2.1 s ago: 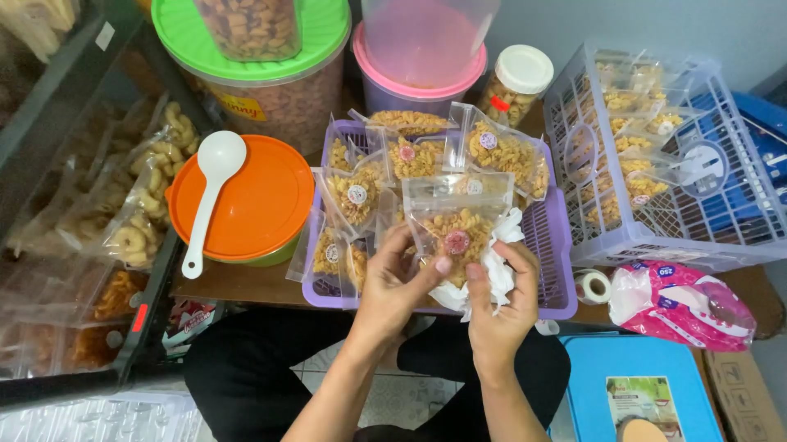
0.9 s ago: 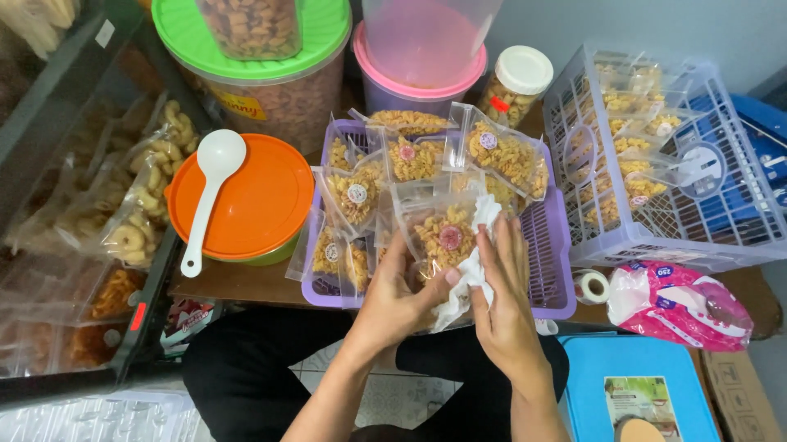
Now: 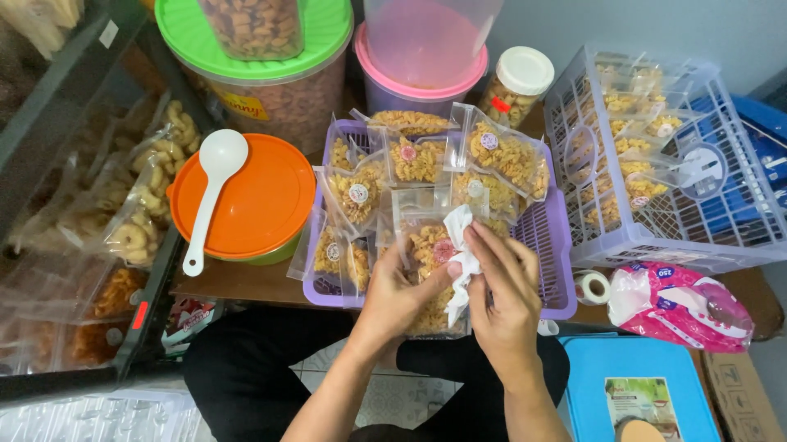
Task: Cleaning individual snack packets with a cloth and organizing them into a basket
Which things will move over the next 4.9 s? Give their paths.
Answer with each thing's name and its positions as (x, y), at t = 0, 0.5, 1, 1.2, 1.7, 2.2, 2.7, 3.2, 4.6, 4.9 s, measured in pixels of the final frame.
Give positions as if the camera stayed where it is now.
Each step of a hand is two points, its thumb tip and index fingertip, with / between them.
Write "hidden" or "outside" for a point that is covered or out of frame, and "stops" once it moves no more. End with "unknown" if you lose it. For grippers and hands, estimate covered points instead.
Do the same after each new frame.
crumpled white tissue: (462, 258) (447, 257) (443, 235) (418, 245) (433, 271) (443, 265) (411, 230) (429, 229) (491, 271) (500, 276)
snack packet with pink sticker: (430, 255) (421, 251) (425, 260) (424, 257) (426, 261) (430, 263) (424, 267) (413, 254) (441, 233) (463, 217)
left hand: (459, 265)/(446, 222) (439, 243)/(448, 235) (400, 240)/(421, 219) (379, 242)/(439, 228) (383, 241)/(431, 220) (384, 248)/(423, 209) (395, 239)/(436, 223) (399, 197)/(419, 196) (409, 216)/(393, 184) (473, 272)/(446, 212)
right hand: (481, 265)/(471, 233) (452, 296)/(454, 239) (454, 260)/(448, 232) (434, 277)/(418, 256) (448, 278)/(452, 240) (455, 271)/(443, 247) (440, 244)/(419, 213) (444, 261)/(440, 218) (480, 282)/(479, 265) (486, 286)/(492, 269)

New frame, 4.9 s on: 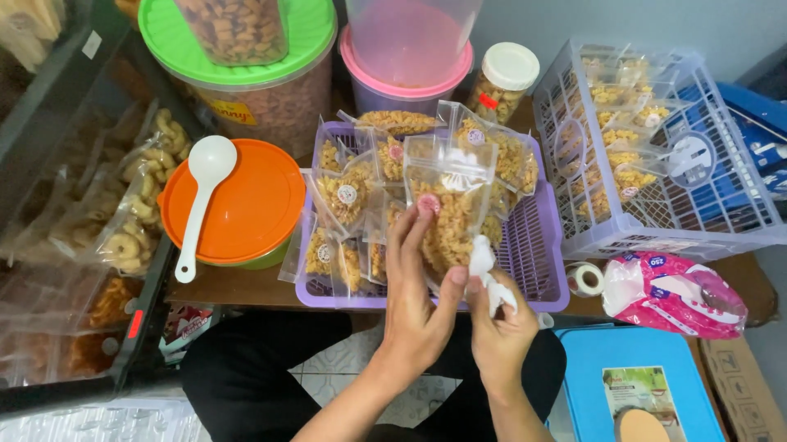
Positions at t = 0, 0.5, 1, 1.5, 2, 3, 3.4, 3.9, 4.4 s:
crumpled white tissue: (488, 273) (441, 292) (408, 301) (425, 226) (446, 232) (491, 276) (588, 263) (713, 264) outside
snack packet with pink sticker: (448, 215) (431, 225) (427, 233) (447, 259) (435, 254) (480, 233) (567, 254) (669, 241) (740, 202)
left hand: (456, 269)/(428, 212) (394, 249)/(423, 222) (381, 239)/(408, 227) (419, 244)/(432, 223) (399, 240)/(427, 225) (460, 252)/(459, 218) (563, 283)/(559, 249) (638, 236)/(633, 181) (700, 194)/(697, 185)
right hand: (475, 283)/(480, 266) (450, 301)/(447, 264) (432, 327)/(416, 286) (460, 244)/(432, 209) (473, 260)/(454, 221) (485, 304)/(500, 268) (561, 285)/(574, 263) (686, 260)/(699, 255) (757, 220)/(779, 214)

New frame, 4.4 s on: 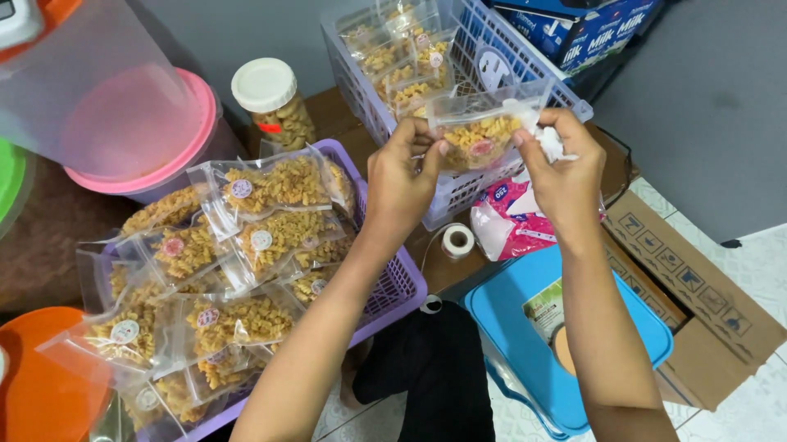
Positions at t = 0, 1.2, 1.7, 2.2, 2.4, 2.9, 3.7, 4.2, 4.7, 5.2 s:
crumpled white tissue: (541, 135) (479, 129) (476, 133) (479, 127) (487, 110) (447, 135) (309, 209) (275, 204) (249, 245) (256, 309)
snack packet with pink sticker: (482, 133) (448, 148) (449, 154) stops
snack packet with purple sticker: (273, 185) (273, 185) (273, 185) (273, 185) (273, 185) (273, 185) (273, 185) (242, 191) (207, 279) (204, 333)
left hand: (443, 145)/(435, 138) (426, 159)/(418, 158) (424, 158)/(416, 156) (424, 155)/(417, 150) (426, 154)/(418, 139) (406, 166)/(400, 160) (226, 222)/(198, 212) (228, 226)/(207, 210) (124, 314)/(106, 279) (88, 349)/(92, 336)
right hand: (515, 136)/(526, 123) (474, 144)/(477, 139) (474, 145)/(474, 139) (485, 136)/(479, 126) (493, 119)/(488, 111) (449, 135)/(447, 122) (310, 209)/(306, 197) (269, 205)/(266, 196) (239, 246)/(237, 237) (220, 322)/(231, 297)

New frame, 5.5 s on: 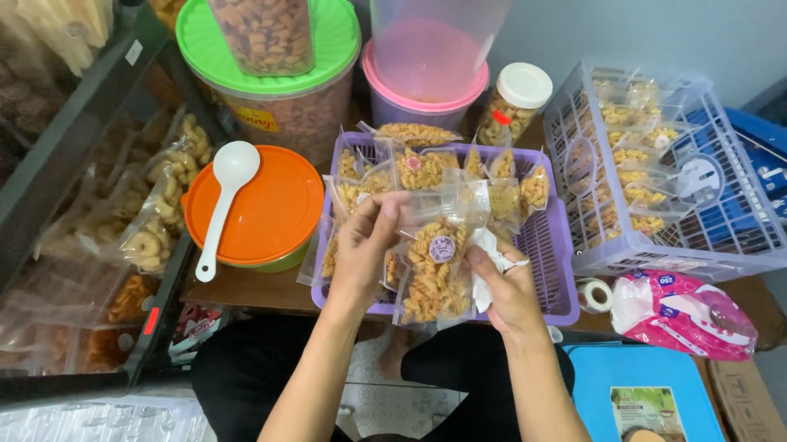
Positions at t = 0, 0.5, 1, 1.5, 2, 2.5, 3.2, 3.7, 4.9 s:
crumpled white tissue: (489, 260) (484, 268) (466, 243) (435, 248) (407, 249) (417, 256) (428, 262) (429, 310) (414, 278)
snack packet with purple sticker: (437, 255) (424, 269) (435, 276) (419, 256) (419, 259) (422, 256) (428, 274) (421, 265) (418, 262)
left hand: (396, 199)/(409, 195) (405, 238)/(419, 216) (433, 245)/(451, 230) (396, 220)/(418, 197) (393, 224)/(415, 205) (398, 222)/(420, 202) (416, 236)/(441, 233) (395, 226)/(420, 225) (389, 227)/(419, 215)
right hand: (463, 244)/(465, 233) (497, 257)/(481, 231) (466, 244)/(469, 239) (448, 293)/(439, 261) (430, 282)/(418, 260) (443, 298)/(430, 267) (431, 275)/(442, 245) (437, 326)/(434, 303) (433, 292)/(417, 275)

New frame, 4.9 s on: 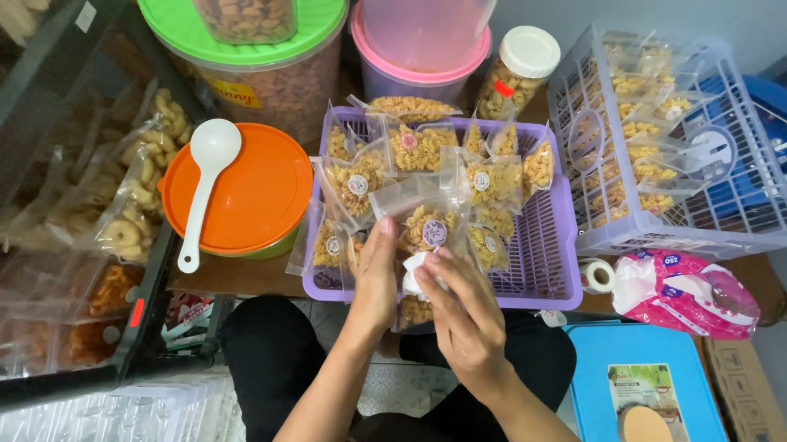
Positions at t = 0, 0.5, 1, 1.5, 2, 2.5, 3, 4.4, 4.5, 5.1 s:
crumpled white tissue: (416, 273) (423, 225) (450, 228) (498, 218) (493, 243) (437, 247) (450, 238) (433, 321) (458, 313) (607, 303)
snack packet with purple sticker: (419, 252) (429, 269) (424, 257) (433, 265) (437, 266) (434, 278) (427, 271) (421, 260) (437, 253) (604, 251)
left hand: (388, 218)/(421, 202) (407, 240)/(435, 214) (395, 222)/(425, 192) (389, 233)/(419, 197) (404, 225)/(404, 214) (431, 265)/(446, 217) (398, 241)/(433, 202) (371, 235)/(423, 200) (391, 229)/(439, 196) (606, 248)/(587, 195)
right hand: (437, 287)/(419, 270) (447, 233)/(427, 201) (467, 247)/(457, 217) (515, 235)/(516, 202) (498, 261)/(506, 231) (459, 257)/(454, 237) (469, 254)/(465, 232) (463, 331)/(442, 318) (481, 323)/(469, 305) (610, 305)/(619, 285)

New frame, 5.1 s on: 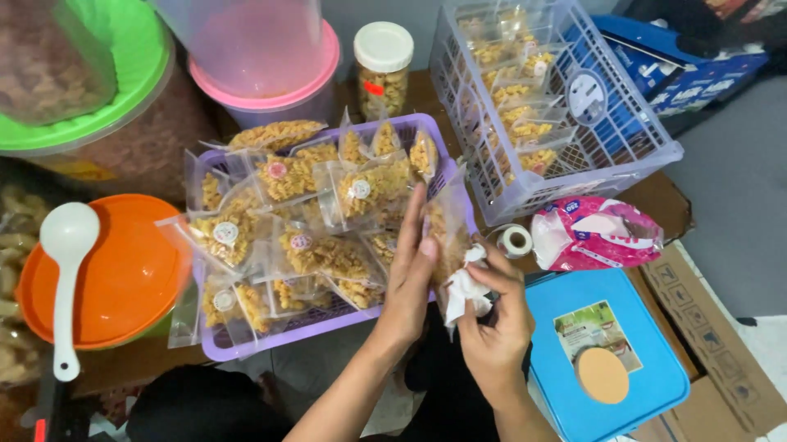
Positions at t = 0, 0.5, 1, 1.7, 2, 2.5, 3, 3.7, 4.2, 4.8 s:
crumpled white tissue: (466, 289) (632, 260) (745, 160) (641, 67) (603, 84) (584, 95) (573, 96) (570, 100) (586, 89) (594, 78)
snack packet with purple sticker: (446, 239) (588, 222) (679, 130) (601, 65) (573, 77) (557, 87) (548, 86) (544, 88) (539, 91) (539, 91)
left hand: (433, 241)/(421, 187) (576, 210)/(558, 172) (669, 131)/(650, 119) (584, 37)/(575, 44) (545, 49)/(551, 59) (528, 66)/(533, 68) (527, 60)/(527, 62) (524, 61)/(524, 66) (529, 58)/(532, 61) (559, 57)/(554, 58)
right hand: (470, 289)/(472, 267) (615, 240)/(626, 231) (722, 132)/(730, 134) (632, 53)/(634, 55) (600, 72)/(600, 71) (579, 83)/(582, 84) (567, 88)/(571, 86) (567, 90)/(566, 86) (586, 79)/(584, 72) (600, 51)/(592, 46)

